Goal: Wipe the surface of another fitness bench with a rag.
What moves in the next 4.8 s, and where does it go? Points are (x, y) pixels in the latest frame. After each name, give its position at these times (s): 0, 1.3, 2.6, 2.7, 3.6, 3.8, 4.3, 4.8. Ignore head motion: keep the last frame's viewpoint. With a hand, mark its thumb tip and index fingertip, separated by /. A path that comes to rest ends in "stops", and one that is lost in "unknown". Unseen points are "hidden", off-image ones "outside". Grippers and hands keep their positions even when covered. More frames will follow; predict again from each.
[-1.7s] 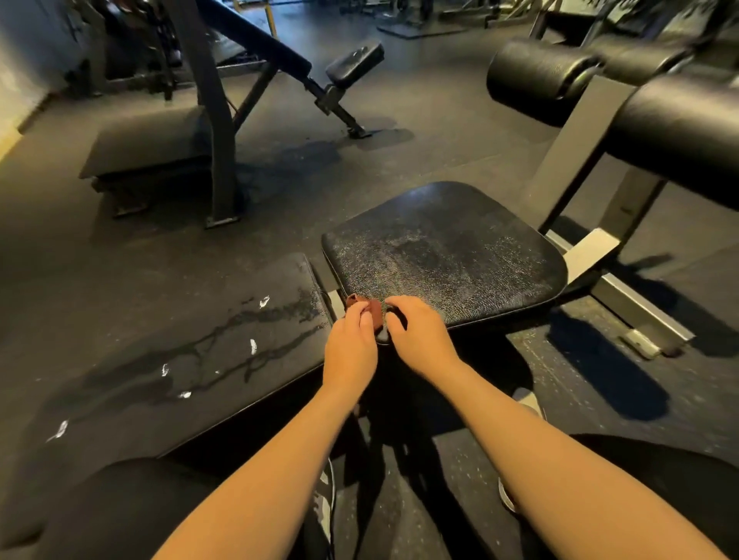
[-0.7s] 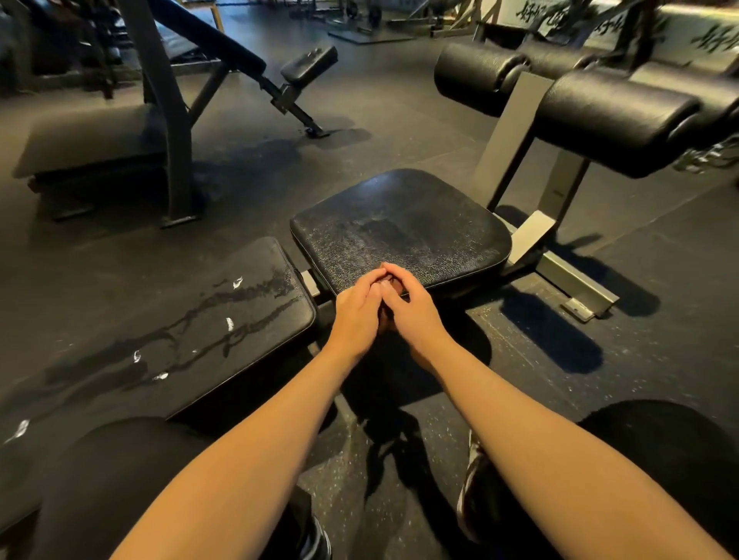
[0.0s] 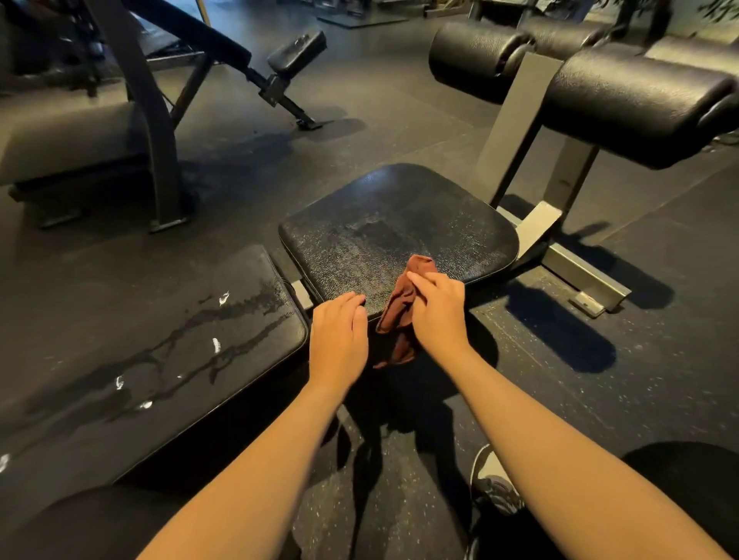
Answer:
reddish-brown rag: (403, 303) (448, 255) (497, 236) (500, 237) (391, 306) (349, 332) (304, 331) (267, 338)
left hand: (357, 307)/(361, 299) (418, 267)/(427, 264) (486, 233)/(490, 228) (487, 232)/(491, 230) (379, 311)/(387, 288) (328, 311)/(329, 287) (279, 306)/(280, 292) (243, 318)/(247, 293)
right hand: (424, 295)/(413, 273) (430, 284)/(424, 272) (506, 227)/(499, 216) (504, 236)/(499, 225) (404, 279)/(394, 257) (370, 299)/(368, 274) (323, 309)/(303, 292) (285, 303)/(272, 286)

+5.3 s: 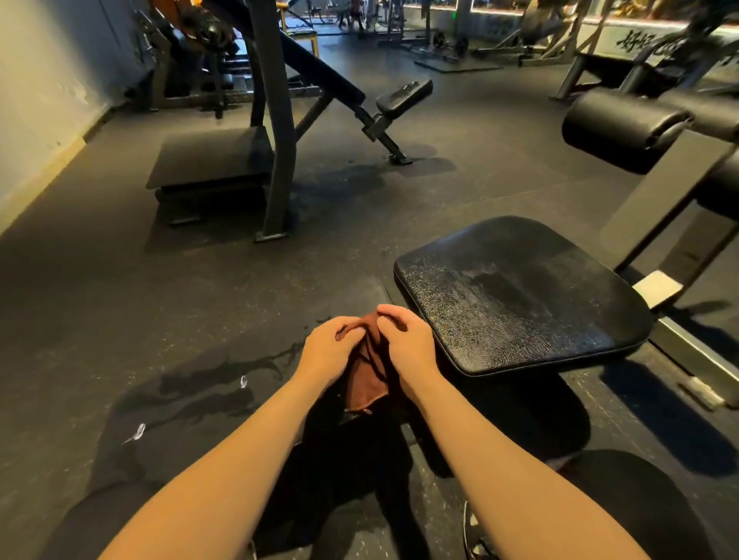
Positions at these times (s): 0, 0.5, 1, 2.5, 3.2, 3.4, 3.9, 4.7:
reddish-brown rag: (367, 361) (389, 347) (381, 309) (371, 308) (374, 305) (384, 315) (385, 337) (391, 357)
left hand: (360, 327)/(365, 319) (383, 299)/(394, 294) (364, 291)/(366, 285) (353, 297)/(361, 313) (361, 302)/(370, 314) (367, 321)/(380, 318) (365, 339)/(371, 325) (367, 361)/(376, 350)
right hand: (381, 319)/(376, 305) (395, 308)/(391, 290) (388, 292)/(385, 281) (367, 284)/(363, 279) (378, 299)/(378, 288) (387, 314)/(387, 305) (390, 331)/(390, 319) (393, 338)/(390, 327)

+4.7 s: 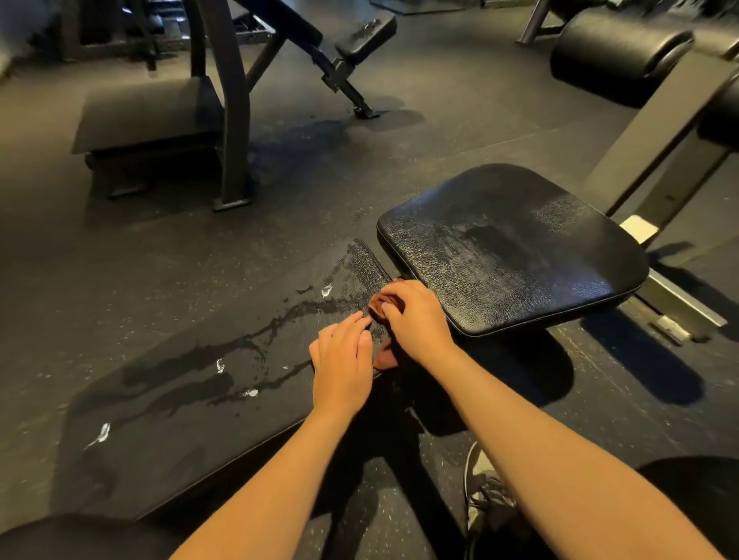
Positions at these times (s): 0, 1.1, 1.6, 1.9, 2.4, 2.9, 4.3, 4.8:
reddish-brown rag: (385, 323) (380, 364) (357, 364) (380, 362) (370, 350) (373, 343) (337, 387) (335, 388)
left hand: (360, 330)/(367, 317) (362, 351)/(367, 330) (345, 359)/(349, 339) (368, 346)/(367, 316) (368, 357)/(357, 336) (376, 357)/(377, 337) (313, 343)/(316, 325) (317, 343)/(321, 323)
right hand: (386, 303)/(381, 291) (381, 352)/(382, 335) (353, 363)/(353, 352) (390, 322)/(382, 305) (386, 341)/(392, 316) (388, 339)/(386, 320) (355, 343)/(351, 331) (357, 342)/(355, 328)

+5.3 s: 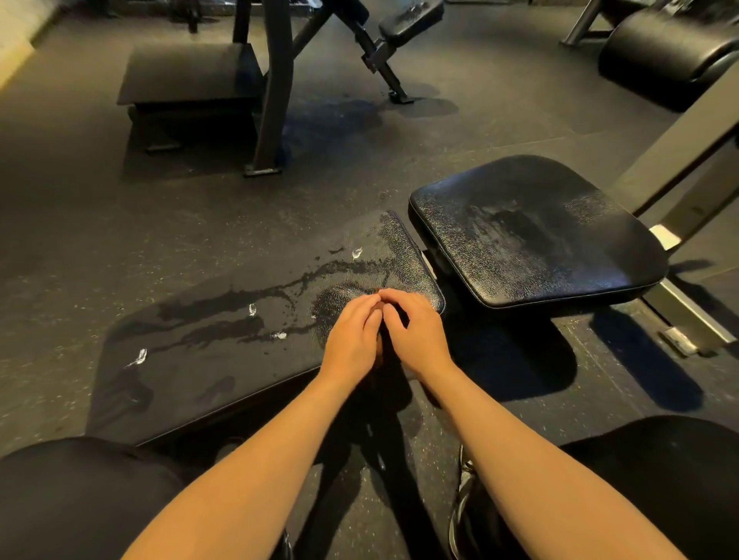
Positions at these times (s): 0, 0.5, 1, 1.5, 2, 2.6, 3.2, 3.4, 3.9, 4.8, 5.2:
reddish-brown rag: (380, 345) (376, 319) (357, 298) (346, 287) (349, 282) (341, 288) (357, 293) (354, 281) (352, 305) (368, 281) (351, 295)
left hand: (373, 308)/(379, 293) (363, 286)/(383, 281) (333, 312)/(342, 300) (320, 308)/(324, 295) (321, 307)/(331, 295) (323, 308)/(334, 299) (322, 311)/(326, 298) (322, 307)/(326, 294) (331, 278)/(336, 270) (335, 277)/(335, 267) (328, 270)/(332, 260)
right hand: (388, 305)/(380, 292) (381, 307)/(377, 283) (353, 322)/(348, 298) (339, 316)/(335, 301) (348, 305)/(344, 292) (346, 314)/(336, 298) (362, 296)/(354, 285) (349, 298)/(350, 285) (354, 283)/(348, 272) (370, 247)/(368, 238) (352, 265)/(341, 252)

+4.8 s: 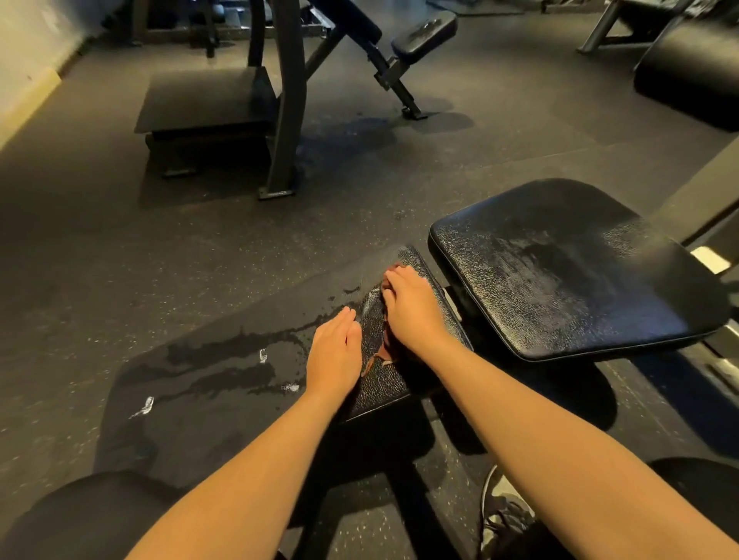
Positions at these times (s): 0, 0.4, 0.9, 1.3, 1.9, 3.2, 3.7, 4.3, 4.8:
reddish-brown rag: (387, 326) (368, 343) (352, 334) (345, 325) (325, 329) (357, 302) (354, 307) (367, 286) (379, 264)
left hand: (351, 323)/(350, 309) (343, 316)/(348, 302) (337, 301)/(339, 281) (382, 309)/(389, 294) (351, 310)/(358, 293) (377, 306)/(390, 282) (380, 305)/(384, 282) (382, 278)/(387, 258) (401, 251)/(410, 242)
right hand: (388, 289)/(385, 277) (370, 309)/(357, 295) (393, 301)/(381, 285) (405, 291)/(393, 281) (397, 308)/(389, 294) (404, 275)/(403, 269) (397, 283)/(396, 277) (413, 260)/(406, 253) (418, 252)/(411, 243)

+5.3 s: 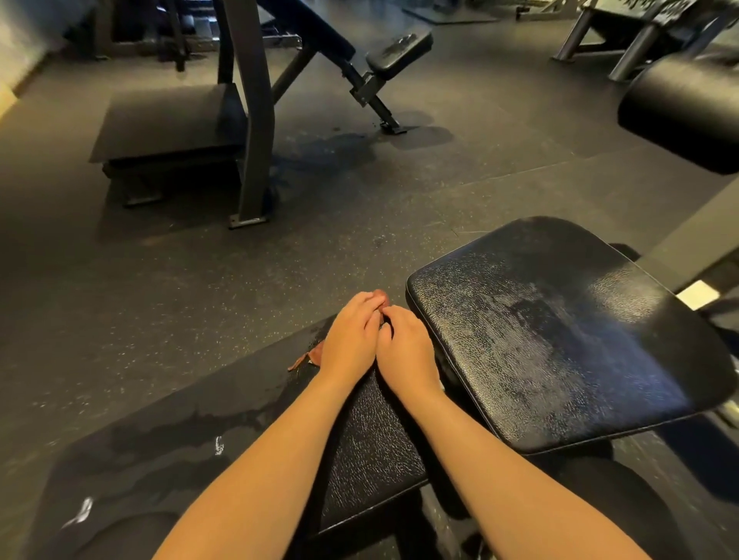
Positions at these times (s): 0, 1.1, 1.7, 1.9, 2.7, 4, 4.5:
reddish-brown rag: (349, 327) (381, 330) (383, 329) (386, 314) (419, 437) (408, 484) (412, 490)
left hand: (374, 311)/(382, 296) (350, 334)/(358, 319) (360, 340)/(369, 327) (362, 341)/(372, 328) (391, 419)/(399, 399) (370, 488)/(387, 449) (365, 490)/(381, 460)
right hand: (388, 319)/(380, 314) (392, 317)/(392, 287) (383, 324)/(388, 306) (380, 316)/(384, 299) (433, 422)/(449, 399) (416, 485)/(423, 457) (412, 493)/(419, 463)

